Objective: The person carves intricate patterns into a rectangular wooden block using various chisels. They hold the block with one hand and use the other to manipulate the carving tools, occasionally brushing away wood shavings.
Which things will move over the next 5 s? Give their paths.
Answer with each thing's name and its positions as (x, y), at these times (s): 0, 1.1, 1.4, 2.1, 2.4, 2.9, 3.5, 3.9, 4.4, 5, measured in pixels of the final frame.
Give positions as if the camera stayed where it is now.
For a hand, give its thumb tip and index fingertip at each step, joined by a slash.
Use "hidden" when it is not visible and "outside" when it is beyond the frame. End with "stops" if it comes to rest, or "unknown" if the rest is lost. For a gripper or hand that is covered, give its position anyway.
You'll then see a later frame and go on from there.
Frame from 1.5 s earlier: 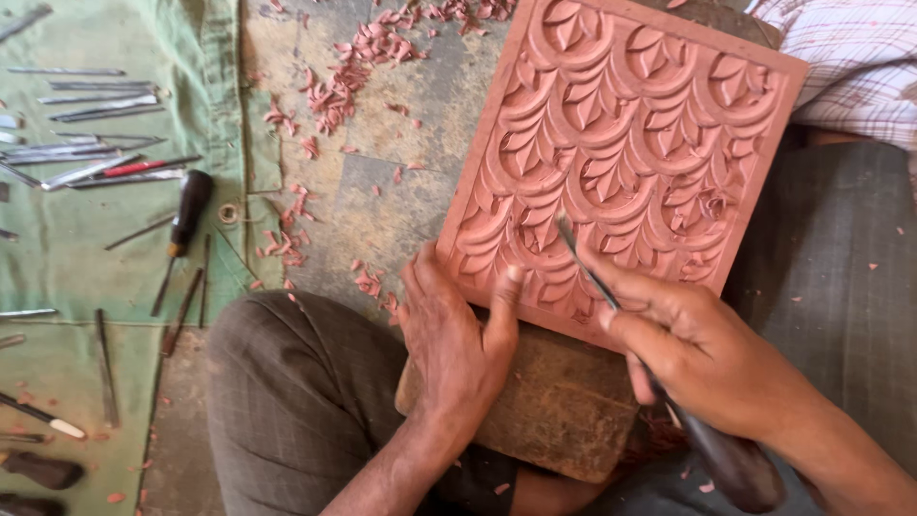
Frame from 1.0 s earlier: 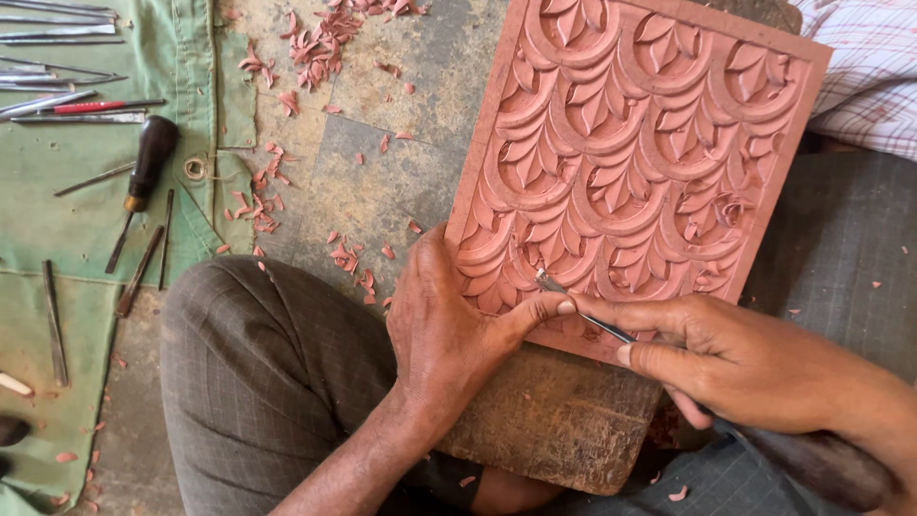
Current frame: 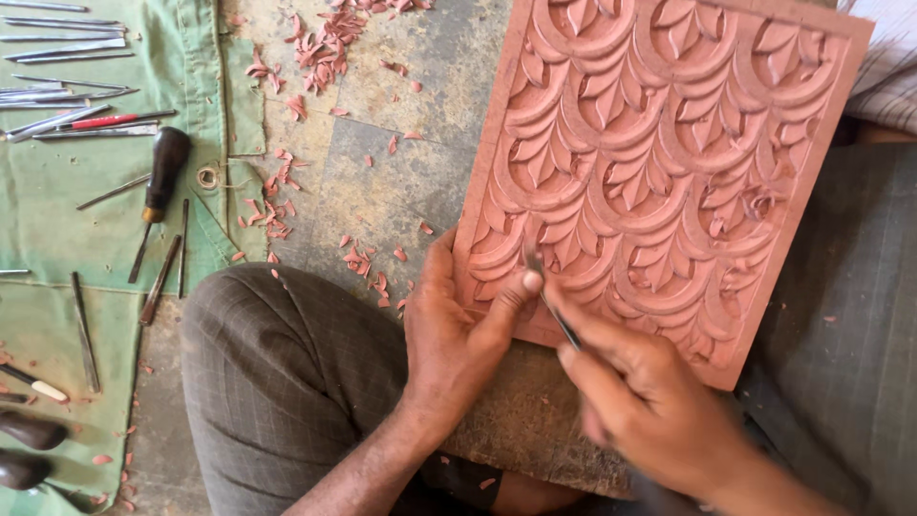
dark wooden-handled carving chisel: (616, 423) (701, 417) (579, 432) (695, 407) (650, 425) (620, 408) (672, 411) (585, 439) (615, 453) (563, 429)
left hand: (539, 278)/(482, 222) (562, 293)/(463, 220) (518, 267)/(468, 218) (559, 291)/(466, 214) (549, 284)/(472, 212) (511, 261)/(481, 209) (551, 281)/(480, 212) (530, 268)/(475, 208) (547, 288)/(472, 214) (523, 270)/(472, 217)
right hand: (573, 365)/(555, 292) (617, 355)/(575, 306) (565, 366)/(551, 293) (624, 356)/(577, 306) (595, 367)/(561, 305) (587, 338)/(572, 259) (611, 353)/(570, 301) (552, 361)/(548, 292) (574, 383)/(559, 316) (537, 361)/(537, 290)

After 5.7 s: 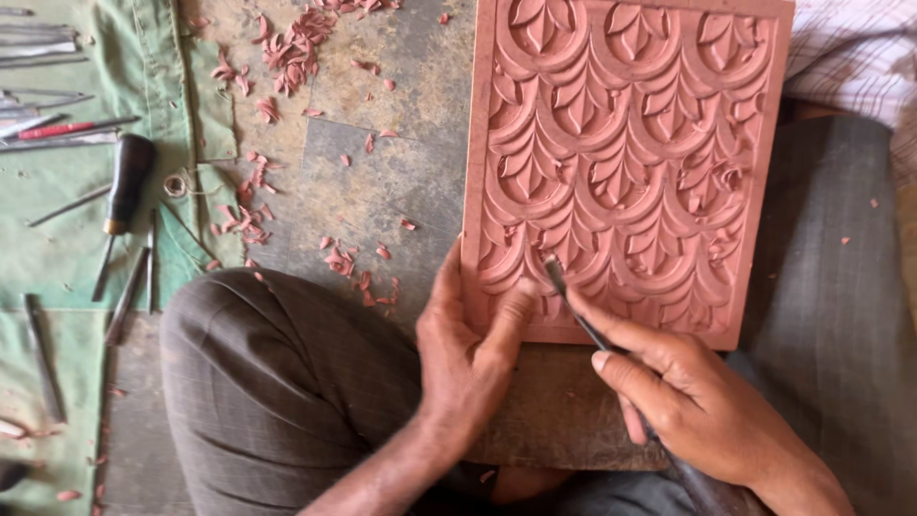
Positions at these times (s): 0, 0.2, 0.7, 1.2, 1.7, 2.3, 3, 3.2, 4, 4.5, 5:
dark wooden-handled carving chisel: (648, 423) (663, 419) (635, 426) (579, 428) (560, 421) (550, 409) (619, 412) (635, 405) (564, 400) (583, 396) (599, 405)
left hand: (529, 290)/(477, 235) (558, 297)/(482, 227) (537, 288)/(478, 220) (527, 280)/(477, 221) (524, 270)/(479, 220) (525, 258)/(485, 221) (545, 287)/(481, 207) (540, 283)/(481, 205) (531, 265)/(476, 207) (523, 258)/(478, 208) (544, 282)/(476, 198)
right hand: (601, 364)/(580, 301) (607, 368)/(576, 314) (586, 375)/(560, 320) (548, 369)/(538, 303) (531, 355)/(529, 288) (527, 337)/(532, 268) (591, 364)/(569, 310) (600, 356)/(569, 309) (543, 340)/(538, 276) (579, 341)/(580, 264) (575, 355)/(560, 298)

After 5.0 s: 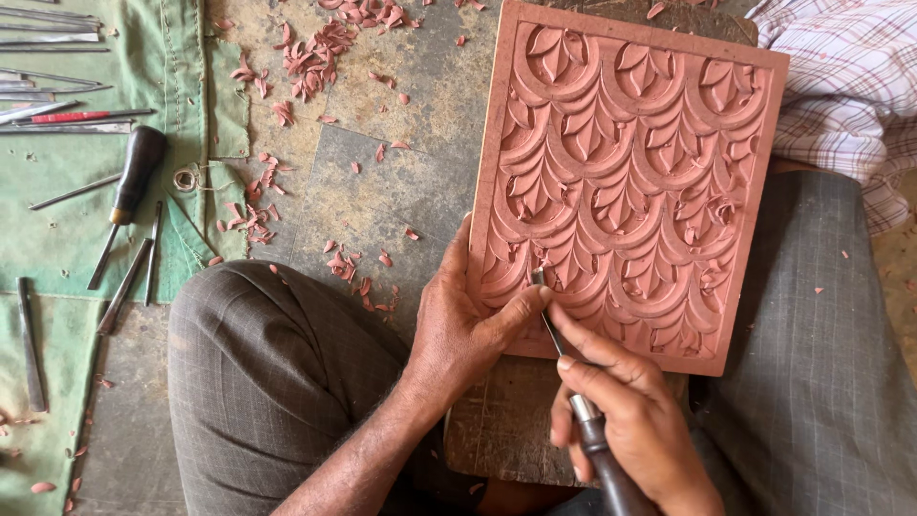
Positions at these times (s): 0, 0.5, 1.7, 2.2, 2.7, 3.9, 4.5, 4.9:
dark wooden-handled carving chisel: (585, 410) (585, 401) (571, 391) (570, 384) (568, 376) (566, 362) (572, 412) (575, 400)
left hand: (543, 290)/(480, 208) (542, 282)/(477, 210) (525, 276)/(473, 206) (530, 270)/(476, 202) (496, 250)/(483, 203) (500, 251)/(484, 205) (548, 298)/(484, 210) (538, 284)/(491, 208)
right hand: (566, 361)/(549, 309) (567, 347)/(545, 296) (566, 340)/(563, 276) (558, 330)/(542, 275) (566, 306)/(570, 254) (559, 291)/(561, 247) (564, 357)/(554, 297) (567, 342)/(548, 290)

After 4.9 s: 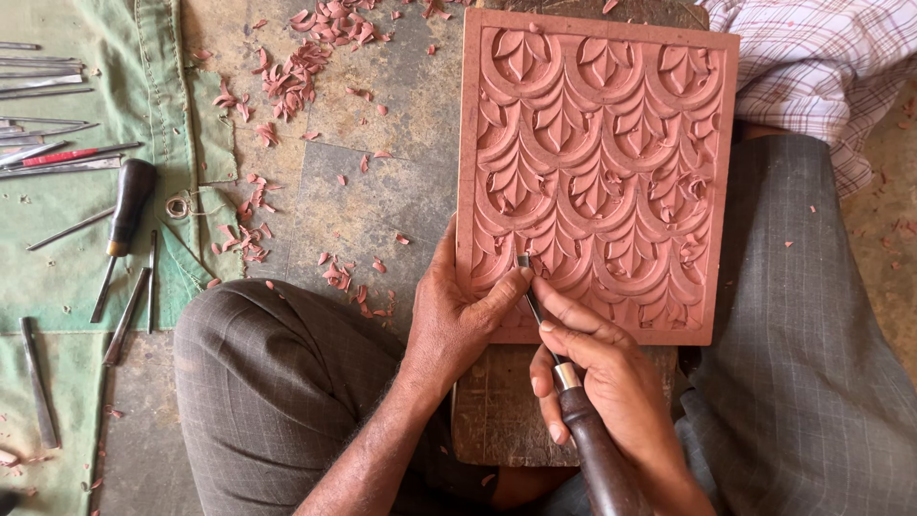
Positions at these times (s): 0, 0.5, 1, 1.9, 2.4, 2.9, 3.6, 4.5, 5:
carved pink wooden block: (595, 179) (596, 184) (595, 183) (589, 185) (589, 181) (586, 181) (587, 183) (581, 189) (575, 190)
dark wooden-handled carving chisel: (567, 380) (541, 376) (565, 369) (654, 413) (658, 397) (662, 390) (665, 385) (650, 388) (612, 399)
left hand: (522, 273)/(473, 208) (517, 264)/(469, 212) (493, 251)/(464, 216) (560, 318)/(436, 243) (551, 311)/(441, 239) (551, 308)/(440, 239) (549, 308)/(438, 240) (538, 305)/(440, 237) (523, 299)/(445, 234)
right hand: (554, 325)/(534, 280) (534, 318)/(528, 270) (570, 307)/(573, 247) (601, 361)/(562, 320) (599, 347)/(556, 314) (602, 344)/(564, 317) (603, 345)/(567, 319) (587, 341)/(549, 317) (568, 353)/(533, 315)

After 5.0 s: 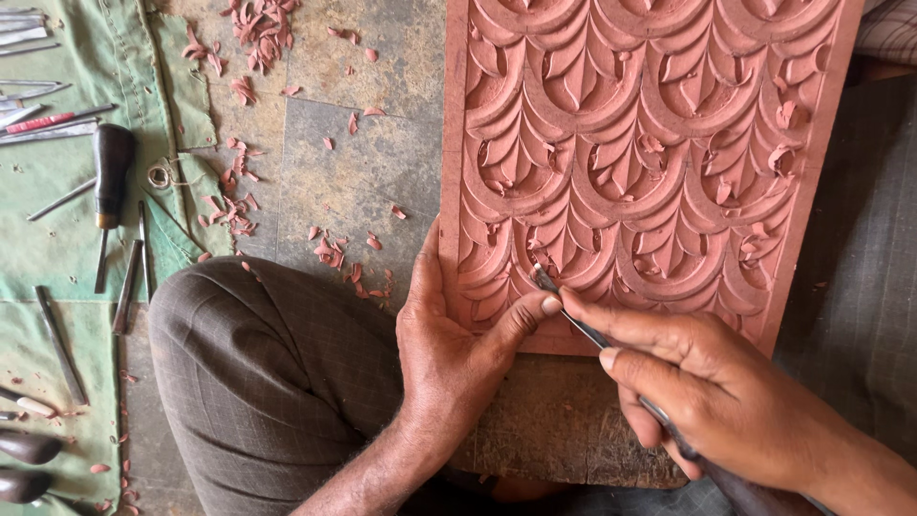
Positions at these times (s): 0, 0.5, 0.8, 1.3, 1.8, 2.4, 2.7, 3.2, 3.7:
carved pink wooden block: (642, 149) (646, 152) (647, 153) (656, 151) (650, 150) (653, 152) (656, 149) (658, 146) (631, 111)
dark wooden-handled carving chisel: (671, 427) (676, 434) (653, 430) (696, 429) (630, 424) (659, 430) (605, 426) (633, 427) (702, 381)
left hand: (555, 301)/(459, 207) (554, 300)/(462, 206) (555, 304)/(466, 205) (565, 303)/(459, 210) (540, 289)/(469, 205) (545, 294)/(469, 206) (534, 282)/(463, 206) (536, 285)/(463, 206) (470, 61)/outside
right hand: (617, 361)/(576, 303) (610, 364)/(571, 303) (603, 372)/(576, 305) (632, 364)/(591, 305) (585, 368)/(567, 302) (607, 365)/(579, 305) (572, 364)/(553, 294) (590, 363)/(563, 299) (701, 331)/(653, 303)

